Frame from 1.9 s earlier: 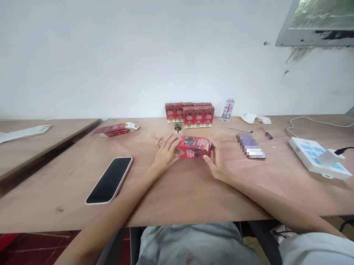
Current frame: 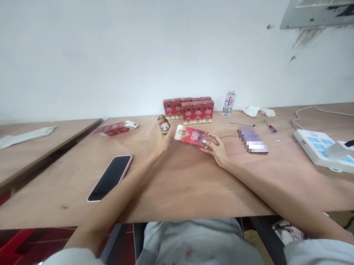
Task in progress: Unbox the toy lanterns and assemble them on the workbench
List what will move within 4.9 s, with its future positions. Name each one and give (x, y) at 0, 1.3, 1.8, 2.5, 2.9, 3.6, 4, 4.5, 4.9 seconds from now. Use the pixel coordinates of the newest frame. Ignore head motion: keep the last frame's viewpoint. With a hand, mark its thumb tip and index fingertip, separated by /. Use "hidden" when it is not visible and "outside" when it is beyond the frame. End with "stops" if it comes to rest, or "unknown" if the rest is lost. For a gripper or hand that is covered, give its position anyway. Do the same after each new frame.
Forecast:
red lantern box: (192, 137) (187, 141) (191, 142) (157, 135) (157, 138) (158, 139) (156, 137) (153, 136) (110, 132)
left hand: (170, 128)/(163, 120) (173, 141)/(172, 139) (181, 147)/(178, 139) (168, 141)/(155, 124) (172, 145)/(168, 130) (174, 147)/(165, 131) (173, 145)/(166, 130) (165, 139)/(162, 133) (124, 130)/(128, 123)
right hand: (205, 142)/(209, 136) (200, 147)/(201, 148) (205, 143)/(205, 143) (194, 121)/(196, 124) (175, 142)/(177, 134) (180, 146)/(175, 142) (179, 143)/(173, 139) (181, 142)/(174, 136) (197, 133)/(200, 119)

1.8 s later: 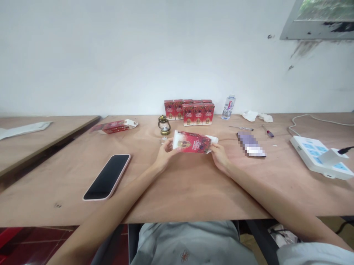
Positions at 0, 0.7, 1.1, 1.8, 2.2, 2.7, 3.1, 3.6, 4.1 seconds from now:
white toy lantern: hidden (193, 136) (191, 136) (191, 136) (191, 136) (191, 136) (191, 136) (190, 139) (178, 137)
red lantern box: (192, 143) (158, 135) (158, 138) (159, 138) (157, 136) (154, 136) (110, 130) (108, 138) (109, 137)
left hand: (181, 148)/(178, 139) (169, 141)/(157, 123) (173, 145)/(170, 130) (175, 147)/(167, 131) (174, 145)/(167, 130) (166, 139)/(163, 133) (124, 128)/(129, 121) (123, 135)/(126, 133) (178, 142)/(176, 137)
right hand: (205, 144)/(205, 144) (196, 122)/(197, 125) (176, 142)/(178, 134) (181, 146)/(176, 142) (180, 144)/(174, 139) (182, 142)/(175, 136) (198, 134)/(202, 121) (189, 143)/(186, 134) (179, 140)/(181, 134)

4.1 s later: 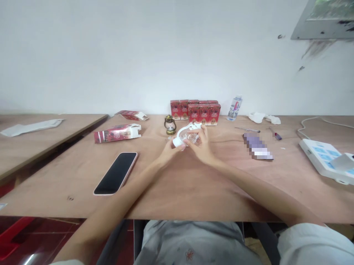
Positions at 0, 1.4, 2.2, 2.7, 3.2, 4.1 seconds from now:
white toy lantern: (186, 135) (181, 145) (176, 146) (177, 149) (177, 147) (173, 143)
left hand: (184, 142)/(182, 136) (177, 143)/(173, 147) (180, 149)/(177, 140) (183, 151)/(182, 143) (180, 148)/(179, 141) (174, 147)/(174, 138)
right hand: (186, 140)/(188, 133) (196, 141)/(197, 143) (186, 145)/(183, 145) (182, 151)/(183, 154) (179, 150)/(180, 151) (190, 137)/(190, 140)

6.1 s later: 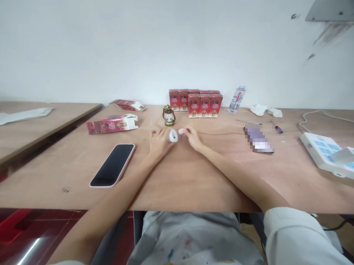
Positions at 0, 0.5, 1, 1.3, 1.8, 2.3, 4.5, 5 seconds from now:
white toy lantern: (172, 135) (174, 133) (173, 129) (171, 132) (163, 129) (164, 124) hidden (171, 127)
left hand: (174, 138)/(172, 130) (173, 134)/(175, 126) (174, 129)/(180, 125) (175, 133)/(179, 128) (178, 133)/(184, 131) (180, 129)/(184, 128) unknown
right hand: (183, 129)/(183, 132) (184, 127)/(182, 130) (180, 131)/(180, 129) (177, 134)/(177, 131) (180, 131)/(178, 129) (177, 125)/(173, 124) (178, 118)/(178, 116) (175, 125)/(177, 120)

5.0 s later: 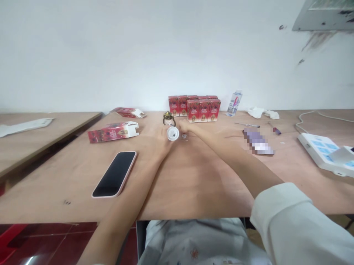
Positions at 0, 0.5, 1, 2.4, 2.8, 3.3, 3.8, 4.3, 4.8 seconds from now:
white toy lantern: (173, 133) (177, 134) (186, 122) (189, 121) stops
red toy lantern: hidden hidden hidden hidden hidden hidden (209, 135) (204, 127) (205, 126)
red lantern box: (193, 111) (193, 111) (193, 111) (204, 136) (192, 140) (191, 139) (184, 130) (163, 130) (162, 139)
left hand: (176, 134)/(171, 128) (181, 136)/(181, 130) (186, 146)/(188, 148) (188, 145)/(184, 134) (179, 143)/(180, 139) (177, 140)/(177, 137) (173, 135)/(166, 127) (171, 140)/(161, 124) (179, 146)/(179, 136)
right hand: (176, 130)/(178, 126) (170, 124)/(173, 129) (183, 117)/(187, 111) (211, 146)/(214, 134) (216, 143)/(212, 134) (208, 144)/(206, 151) (214, 136)/(213, 138) (206, 114)/(206, 117) (185, 143)/(187, 136)

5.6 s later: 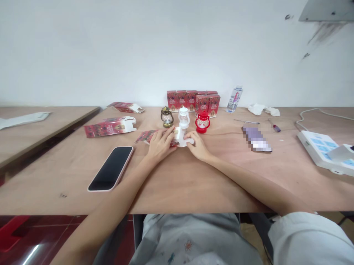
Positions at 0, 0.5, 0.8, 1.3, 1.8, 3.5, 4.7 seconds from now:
red toy lantern: (202, 122) (202, 122) (202, 122) (202, 122) (202, 122) (203, 122) (186, 133)
red lantern box: (163, 137) (165, 134) (167, 137) (172, 136) (170, 137) (112, 128) (118, 120)
left hand: (175, 145)/(175, 137) (175, 142)/(176, 131) (176, 143)/(177, 126) (181, 146)/(180, 127) (180, 146)/(176, 135) (135, 123)/(125, 114) (190, 140)/(185, 133)
right hand: (189, 144)/(184, 141) (185, 144)/(181, 136) (185, 141)/(183, 129) (181, 149)/(184, 129) (178, 153)/(181, 132) (199, 130)/(206, 113) (193, 141)/(191, 135)

